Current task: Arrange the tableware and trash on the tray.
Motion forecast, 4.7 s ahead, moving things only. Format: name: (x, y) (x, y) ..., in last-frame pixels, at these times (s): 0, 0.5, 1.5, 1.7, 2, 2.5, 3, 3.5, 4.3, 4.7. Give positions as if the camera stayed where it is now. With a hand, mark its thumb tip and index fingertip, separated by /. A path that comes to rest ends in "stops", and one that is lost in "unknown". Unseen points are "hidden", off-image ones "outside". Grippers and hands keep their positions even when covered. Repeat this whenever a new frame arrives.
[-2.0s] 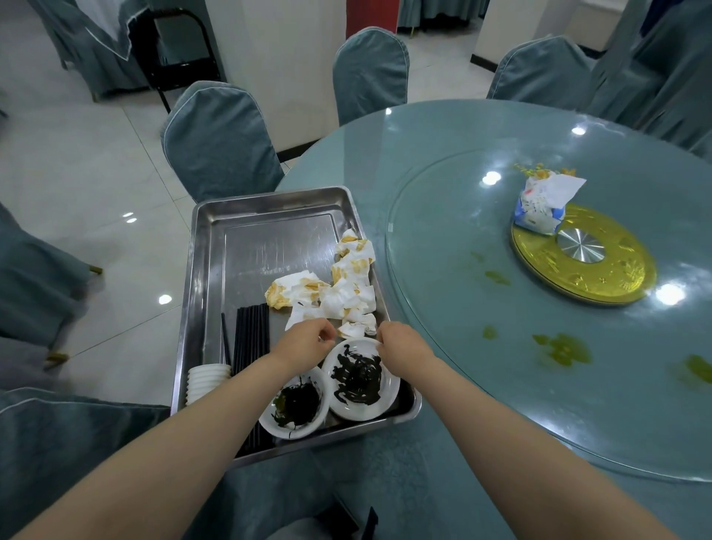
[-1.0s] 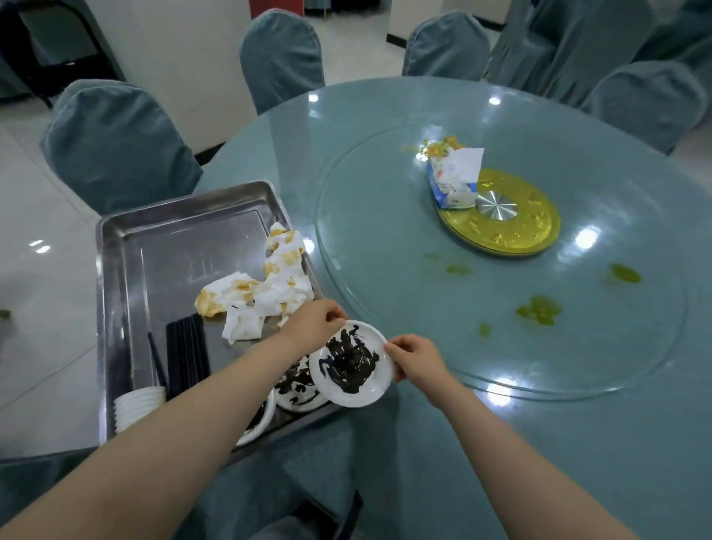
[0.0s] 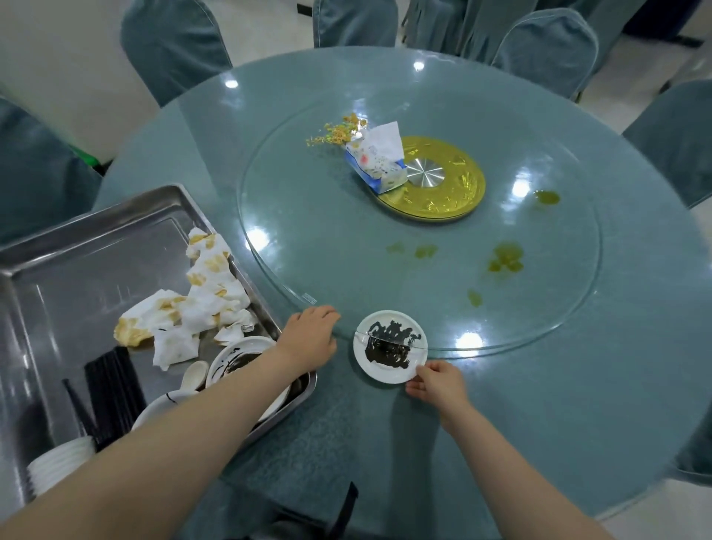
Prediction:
crumpled white napkin: (175, 346) (175, 346) (175, 346) (175, 346) (175, 346) (175, 346) (183, 350) (174, 333) (327, 324) (408, 337)
left hand: (334, 336)/(339, 311) (342, 342)/(351, 315) (205, 328)/(199, 300) (176, 342)/(157, 312) (141, 345)/(132, 322) (143, 339)/(144, 319) (176, 366)/(179, 339) (175, 348)/(165, 347) (343, 340)/(330, 327) (341, 316)/(317, 281)
right hand: (419, 371)/(417, 373) (422, 378)/(423, 382) (359, 339)/(350, 329) (359, 340)/(349, 322) (368, 341)/(355, 315) (384, 348)/(377, 334) (356, 350)/(345, 334) (349, 344)/(339, 329) (344, 332)/(344, 328) (421, 332)/(415, 328)

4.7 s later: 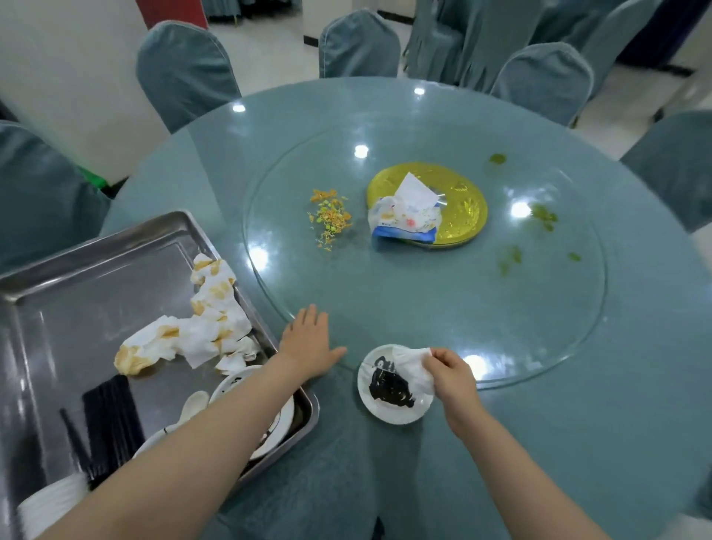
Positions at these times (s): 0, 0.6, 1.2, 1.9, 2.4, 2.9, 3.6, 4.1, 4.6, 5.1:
crumpled white napkin: (413, 367) (440, 349) (443, 336) (447, 281) (425, 241) (416, 256) (417, 284) (428, 273) (437, 296) (414, 263)
blue and white tissue pack: (405, 216) (405, 216) (405, 216) (405, 216) (444, 210) (444, 227) (436, 247) (439, 233) stops
orange and green food scraps: (329, 216) (329, 216) (329, 216) (329, 216) (329, 216) (329, 216) (329, 216) (329, 216) (395, 253) (393, 256)
left hand: (345, 345)/(321, 308) (364, 352)/(357, 339) (337, 319)/(332, 305) (339, 326)/(312, 279) stops
right hand: (427, 363)/(420, 359) (454, 341)/(453, 337) (458, 329)/(455, 324) (462, 283)/(451, 274) (437, 243)/(431, 234) (425, 268)/(412, 263) (429, 286)/(415, 282) (442, 272)/(429, 267) (436, 306)/(431, 295) (427, 266)/(416, 261)

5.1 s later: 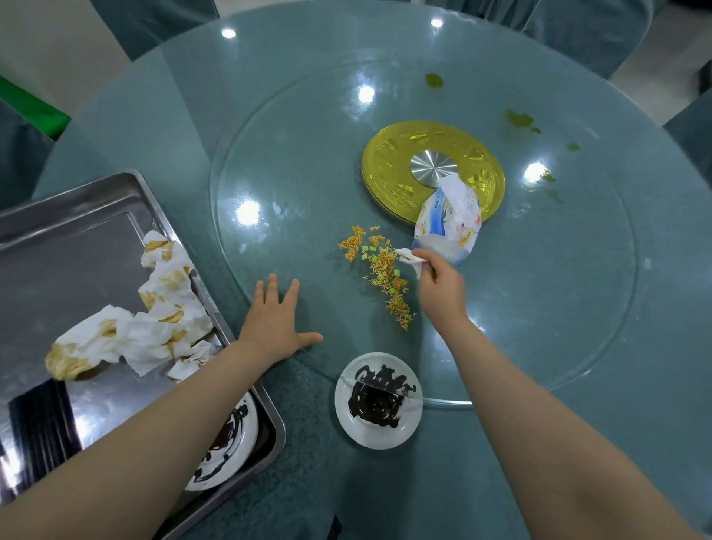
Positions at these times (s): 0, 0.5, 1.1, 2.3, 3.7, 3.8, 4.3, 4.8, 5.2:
crumpled white napkin: (411, 261) (395, 278) (394, 310) (382, 376) (409, 241) (408, 234) (389, 246) (383, 267) (382, 287)
orange and green food scraps: (382, 271) (380, 270) (381, 277) (379, 280) (380, 266) (380, 266) (375, 267) (373, 277) (373, 289)
left hand: (322, 332)/(292, 274) (322, 332)/(292, 274) (324, 334)/(293, 277) (327, 337)/(296, 280) (331, 339)/(300, 283) (330, 338)/(299, 281) (326, 335)/(297, 279) (328, 336)/(299, 281) (334, 340)/(301, 285)
right hand: (426, 263)/(414, 255) (408, 287)/(389, 282) (408, 319)/(391, 315) (398, 384)/(380, 378) (421, 239)/(408, 232) (421, 235)/(410, 226) (404, 252)/(389, 245) (396, 269)/(380, 264) (395, 291)/(379, 285)

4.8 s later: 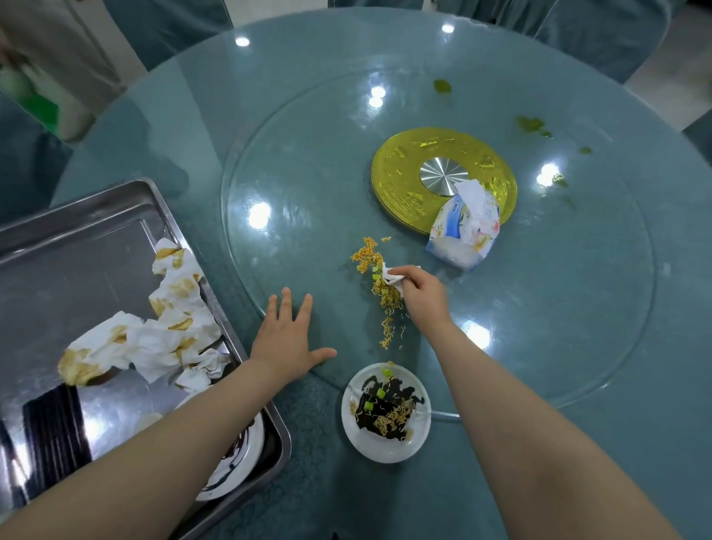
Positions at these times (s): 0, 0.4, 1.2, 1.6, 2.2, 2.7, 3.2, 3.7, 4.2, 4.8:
crumpled white napkin: (392, 276) (391, 296) (389, 346) (381, 379) (383, 408) (402, 377) (421, 282) (406, 233) (397, 253) (389, 283)
orange and green food scraps: (382, 286) (382, 298) (375, 311) (374, 302) (374, 293) (381, 288) (381, 288) (381, 288) (382, 283) (378, 299)
left hand: (336, 346)/(307, 290) (341, 350)/(309, 293) (342, 352)/(311, 296) (342, 352)/(310, 295) (343, 353)/(311, 296) (342, 356)/(315, 300) (342, 370)/(325, 306) stops
right hand: (405, 279)/(388, 273) (404, 300)/(387, 295) (401, 351)/(383, 346) (398, 384)/(380, 380) (403, 411)/(381, 404) (419, 373)/(401, 361) (434, 277)/(419, 267) (420, 234)/(409, 227) (407, 253)/(394, 249) (400, 284)/(385, 281)

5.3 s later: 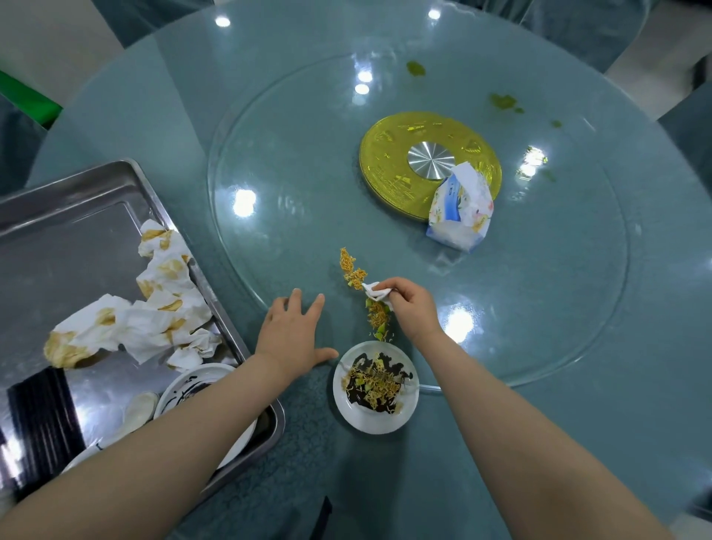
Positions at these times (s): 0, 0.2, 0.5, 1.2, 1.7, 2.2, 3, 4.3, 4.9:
crumpled white napkin: (376, 292) (376, 302) (378, 320) (378, 368) (372, 383) (404, 325) (354, 251) (377, 301) (377, 339)
orange and green food scraps: (370, 304) (372, 314) (376, 340) (371, 386) (365, 397) (373, 390) (377, 283) (392, 327) (376, 381)
left hand: (339, 350)/(319, 290) (339, 349)/(320, 290) (342, 351)/(321, 291) (344, 353)/(323, 293) (345, 352)/(324, 295) (329, 339)/(329, 301) (328, 337)/(301, 282) stops
right hand: (390, 293)/(375, 290) (390, 306)/(375, 303) (393, 322)/(377, 320) (394, 370)/(377, 368) (387, 384)/(369, 380) (418, 323)/(403, 315) (371, 250)/(353, 249) (390, 299)/(374, 298) (395, 345)/(375, 340)

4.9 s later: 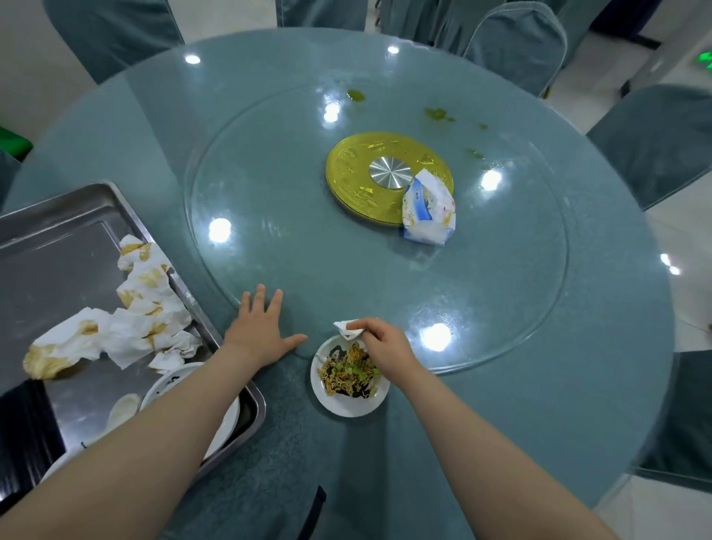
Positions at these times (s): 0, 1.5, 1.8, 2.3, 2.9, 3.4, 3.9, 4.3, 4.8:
small white plate with dark sauce: (349, 375) (349, 379) (344, 403) (319, 410) (179, 392) (186, 409) (187, 417) stops
crumpled white napkin: (348, 330) (363, 363) (356, 367) (347, 353) (257, 333) (182, 322) (152, 313) stops
orange and green food scraps: (349, 367) (344, 381) (345, 405) (325, 404) (191, 385) (199, 400) (207, 410) stops
left hand: (306, 333)/(277, 286) (325, 386)/(317, 377) (318, 403)/(312, 391) (271, 412)/(275, 398) (127, 404)/(133, 385) (137, 404)/(137, 399) (107, 395)/(117, 389) (149, 374)/(157, 369) (259, 361)/(264, 340)
right hand: (365, 332)/(346, 329) (375, 368)/(366, 352) (368, 371)/(358, 359) (354, 355)/(342, 343) (261, 333)/(257, 326) (184, 315)/(188, 310) (147, 296)/(150, 294) (245, 336)/(238, 328) (378, 402)/(390, 360)

